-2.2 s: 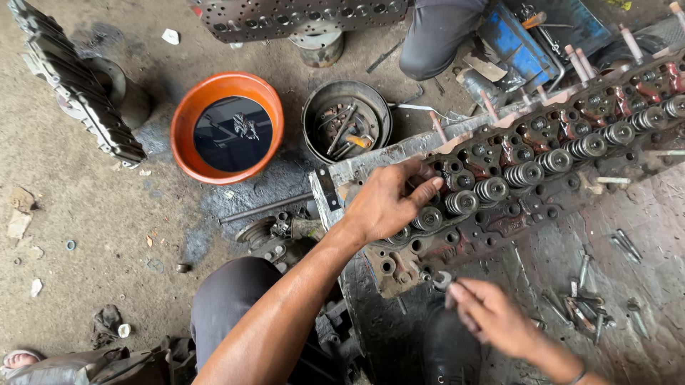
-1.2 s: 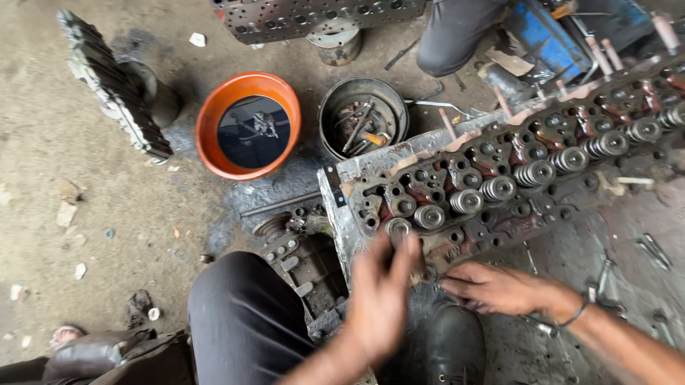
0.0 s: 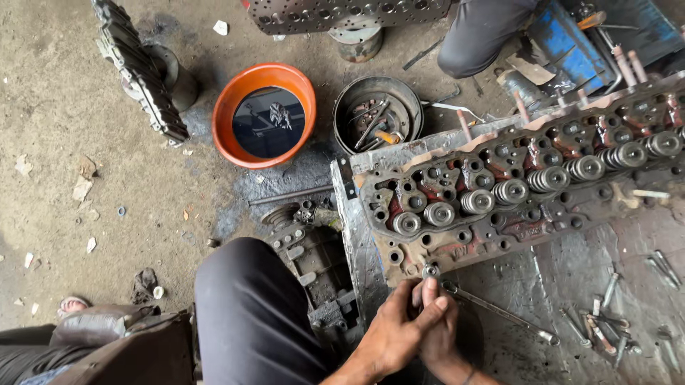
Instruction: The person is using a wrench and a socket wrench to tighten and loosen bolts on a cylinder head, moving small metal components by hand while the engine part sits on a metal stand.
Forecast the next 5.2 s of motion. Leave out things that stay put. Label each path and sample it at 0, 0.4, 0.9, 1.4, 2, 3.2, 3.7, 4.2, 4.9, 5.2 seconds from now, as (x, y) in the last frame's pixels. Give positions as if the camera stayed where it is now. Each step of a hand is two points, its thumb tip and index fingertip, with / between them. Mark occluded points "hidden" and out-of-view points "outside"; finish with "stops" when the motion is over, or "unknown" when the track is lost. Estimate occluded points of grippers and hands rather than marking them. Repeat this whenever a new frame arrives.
short open-end wrench: (431, 279) (442, 268) (441, 264) (440, 262) (434, 278) (443, 274) (441, 270) (428, 276) (434, 271) (438, 271)
left hand: (443, 301)/(422, 284) (446, 271)/(456, 271) (449, 265)/(465, 266) (457, 248)/(475, 241) (452, 295)/(425, 291) (462, 283)/(465, 282) (464, 262)/(449, 267) (450, 292)/(417, 295) (461, 259)/(469, 277) (465, 260)/(471, 276)
right hand: (432, 285)/(420, 306) (452, 276)/(447, 278) (448, 265)/(465, 262) (453, 261)/(452, 260) (443, 283)/(421, 289) (446, 283)/(448, 298) (447, 281)/(444, 280) (435, 285)/(420, 282) (440, 274)/(441, 290) (444, 273)/(431, 278)

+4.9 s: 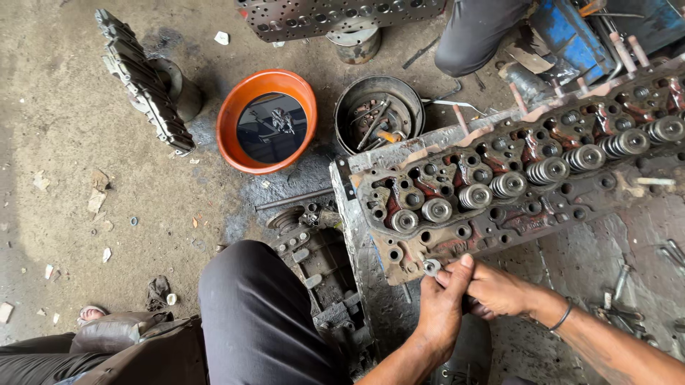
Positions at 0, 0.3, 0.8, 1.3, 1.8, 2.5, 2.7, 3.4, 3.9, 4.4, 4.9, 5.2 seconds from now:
short open-end wrench: (439, 273) (443, 273) (428, 279) (443, 281) (448, 273) (433, 296) (436, 298) (428, 273) (427, 268) stops
long ring wrench: (509, 315) (509, 315) (509, 315) (509, 315) (509, 315) (509, 315) (509, 315) (479, 308) (488, 303) (473, 301) (458, 313) (485, 334)
left hand: (464, 260)/(473, 278) (468, 261)/(476, 277) (446, 309)/(439, 291) (474, 280)/(478, 307) (472, 259)/(475, 291) (441, 300)/(438, 296) (437, 302)/(445, 308) (426, 276)/(422, 286) (426, 272)/(418, 286) (413, 268)/(420, 279) stops
right hand: (445, 276)/(447, 292) (449, 275)/(437, 280) (439, 290)/(422, 293) (450, 290)/(442, 298) (464, 280)/(455, 283) (448, 333)/(444, 315) (451, 329)/(442, 311) (531, 313)/(524, 305) (517, 320)/(523, 305) (500, 322)/(490, 331) (472, 330)/(462, 353) (497, 346)/(492, 312)

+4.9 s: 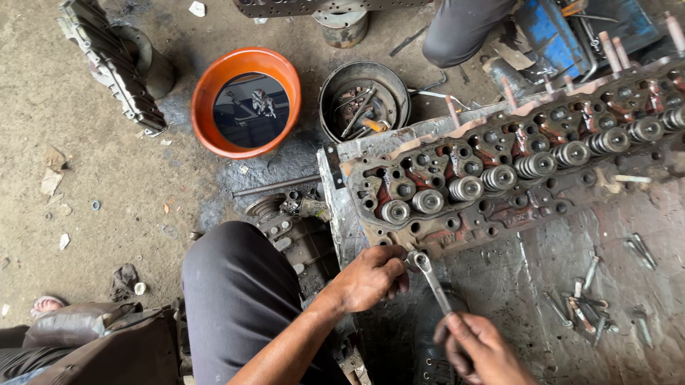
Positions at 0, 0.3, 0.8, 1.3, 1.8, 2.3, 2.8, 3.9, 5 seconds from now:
short open-end wrench: (407, 263) (406, 263) (403, 265) (376, 283) (397, 270) (405, 273) (415, 275) (416, 279) hidden
long ring wrench: (444, 305) (477, 326) (446, 311) (430, 307) (429, 308) (468, 298) (462, 299) (442, 301) (438, 306)
left hand: (401, 261)/(407, 274) (397, 260)/(406, 274) (397, 258)/(403, 276) (405, 272)/(418, 284) (426, 288)/(422, 305) (401, 276)/(400, 293) (414, 274)/(422, 275) (455, 289)/(449, 306) (442, 277)/(435, 304)
right hand: (451, 321)/(440, 343) (476, 336)/(471, 304) (467, 361)/(448, 357) (426, 354)/(411, 346) (428, 350)/(423, 337) (467, 341)/(455, 331) (469, 337)/(460, 328) (455, 333)/(441, 328) (442, 336)/(446, 358)

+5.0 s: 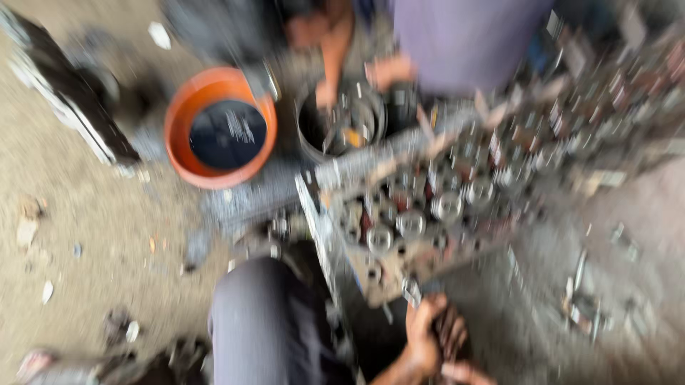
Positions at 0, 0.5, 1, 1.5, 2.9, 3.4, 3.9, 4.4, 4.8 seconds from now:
short open-end wrench: hidden (411, 285) (411, 282) (408, 284) (400, 285) (407, 285) (408, 285) (396, 300) (387, 303)
long ring wrench: (437, 329) (439, 313) (464, 304) hidden (497, 321) stops
threaded stud with nuts: (410, 287) (409, 272) (408, 272) (405, 275) (410, 275) (415, 276) (415, 275) (409, 273) (405, 271)
left hand: (439, 295)/(434, 323) (404, 288)/(432, 302) (414, 289)/(431, 295) (414, 286)/(430, 292) (400, 295)/(398, 304) (403, 295)/(402, 303) (407, 291)/(406, 305) (379, 276)/(384, 275) (358, 268)/(368, 267)
right hand: (447, 348)/(454, 369) (460, 334)/(455, 347) (478, 328)/(472, 344) (491, 317)/(500, 311) (388, 342)/(391, 337) (395, 332)/(395, 329) (409, 320)/(402, 310) (408, 289)/(396, 272) (431, 283)/(395, 277)

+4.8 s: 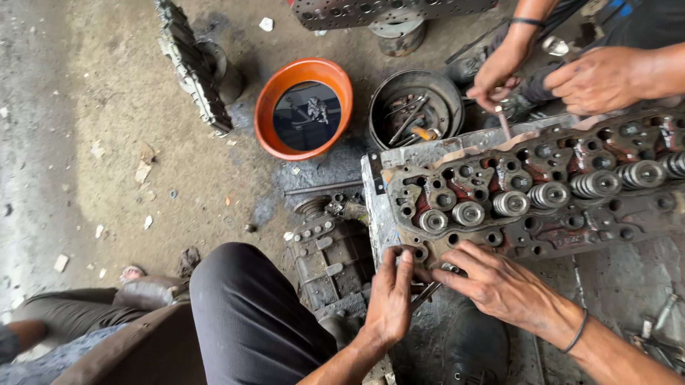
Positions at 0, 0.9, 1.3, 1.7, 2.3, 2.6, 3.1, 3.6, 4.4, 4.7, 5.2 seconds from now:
short open-end wrench: (425, 294) (427, 306) (430, 316) (440, 300) (456, 322) (484, 345) (495, 358) (456, 312) (477, 325) (499, 352) (501, 330)
threaded stud with nuts: (449, 268) hidden hidden (454, 277) (463, 291) (492, 313) (500, 324) (463, 284) (481, 300) (501, 325) (484, 331)
left hand: (404, 253)/(413, 256) (387, 255)/(363, 258) (386, 281)/(374, 284) (432, 290)/(428, 298) (468, 333)/(452, 344) (477, 353)/(470, 359) (496, 366)/(494, 370) (457, 323)/(447, 308) (496, 357)/(464, 349) (502, 361)/(497, 366) (523, 333)/(517, 350)
right hand: (474, 287)/(438, 273) (457, 291)/(436, 281) (459, 304)/(435, 286) (470, 284)/(437, 278) (484, 253)/(458, 209) (481, 249)/(459, 214) (484, 256)/(464, 220) (481, 246)/(464, 213) (478, 251)/(470, 215) stops

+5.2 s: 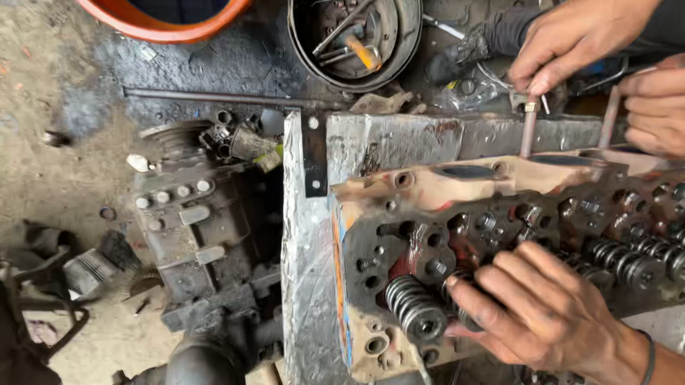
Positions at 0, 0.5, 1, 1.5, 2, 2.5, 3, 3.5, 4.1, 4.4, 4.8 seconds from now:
short open-end wrench: (441, 370) (454, 356) (457, 337) outside (428, 367) (385, 349) (375, 359) (357, 334) (382, 354) (391, 349) hidden
cylinder head with valve springs: (546, 257) (546, 257) (546, 257) (546, 257) (546, 257) (557, 245) (638, 258) (637, 252) (659, 281) (675, 283) (675, 283)
threaded stud with nuts: (424, 372) (428, 334) (413, 309) outside (429, 364) (407, 337) (398, 344) (381, 320) (409, 341) (437, 340) (437, 340)
left hand: (465, 376)/outside (466, 324)/(497, 351) (475, 312)/(461, 305) outside (412, 348)/(360, 307) outside/(353, 345) (376, 375)/(363, 364) (364, 352)/(345, 333) (393, 373)/(376, 349) (423, 368)/(390, 309) outside/(412, 286)
right hand: (456, 313)/(460, 268) (563, 325)/(567, 264) (567, 333)/(520, 302) (528, 287)/(496, 273) (303, 301)/(296, 274) (302, 384)/(296, 373) (317, 367)/(309, 353) (488, 354)/(504, 325) (496, 344)/(519, 301) (456, 305)/(440, 281) (422, 328)/(389, 295)

